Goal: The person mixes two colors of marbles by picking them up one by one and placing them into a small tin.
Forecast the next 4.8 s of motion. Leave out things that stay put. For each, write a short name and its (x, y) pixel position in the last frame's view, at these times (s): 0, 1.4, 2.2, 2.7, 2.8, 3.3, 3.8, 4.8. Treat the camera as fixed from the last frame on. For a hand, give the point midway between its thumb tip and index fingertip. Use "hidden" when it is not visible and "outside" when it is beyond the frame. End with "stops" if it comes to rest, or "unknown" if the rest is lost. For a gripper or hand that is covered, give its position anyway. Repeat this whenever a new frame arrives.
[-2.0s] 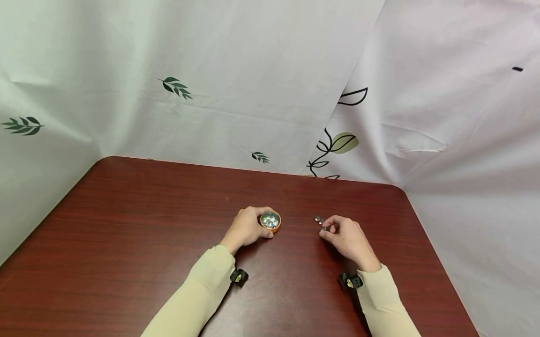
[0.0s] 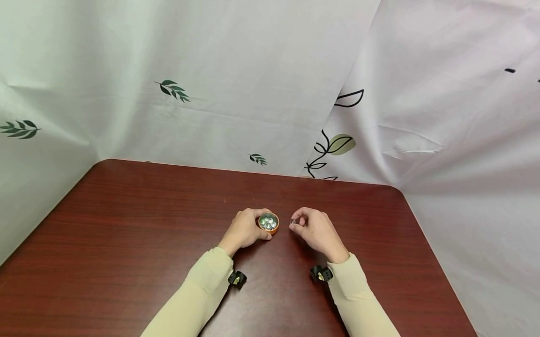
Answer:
dark glass marble: (294, 222) (275, 221) (273, 222) (272, 223) (272, 223) (273, 223) (273, 223) hidden
right hand: (288, 227) (269, 224) (267, 228) (266, 228) (266, 228) (266, 228) (266, 227) (275, 224)

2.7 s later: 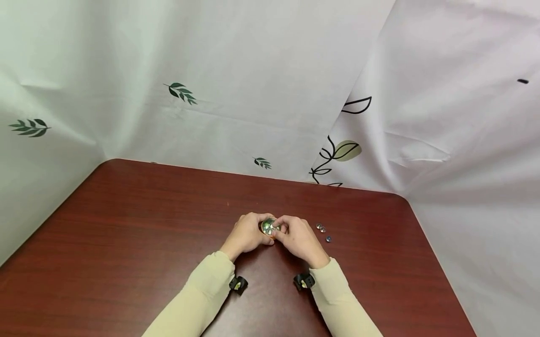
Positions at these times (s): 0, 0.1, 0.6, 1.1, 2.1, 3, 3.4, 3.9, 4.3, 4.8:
right hand: (269, 233) (269, 233) (269, 233) (269, 232) (278, 229) (290, 223) (297, 224) (303, 227) (308, 230) (316, 232)

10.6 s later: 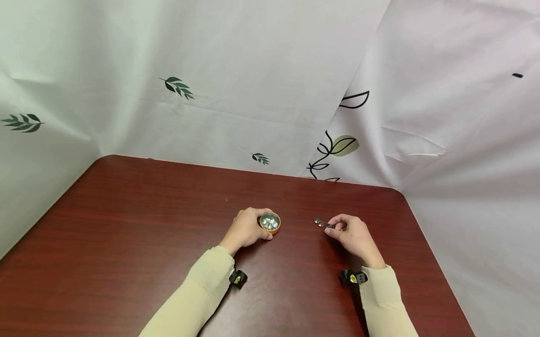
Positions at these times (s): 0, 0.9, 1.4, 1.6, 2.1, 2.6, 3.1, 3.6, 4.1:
blue glass marble: (330, 226) (320, 220) (312, 219) (306, 220) (297, 218) (288, 218) (280, 218) (274, 218) (271, 220)
right hand: (325, 231) (314, 226) (306, 224) (301, 225) (291, 224) (282, 223) (274, 222) (267, 223) (265, 224)

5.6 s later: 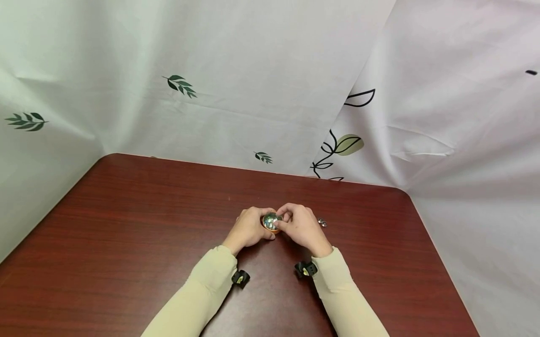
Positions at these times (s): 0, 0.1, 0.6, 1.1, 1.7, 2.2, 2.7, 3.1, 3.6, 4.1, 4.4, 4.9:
right hand: (272, 222) (273, 222) (276, 222) (279, 222) (286, 222) (293, 221) (299, 222) (304, 222) (311, 222) (317, 222) (319, 222) (321, 223)

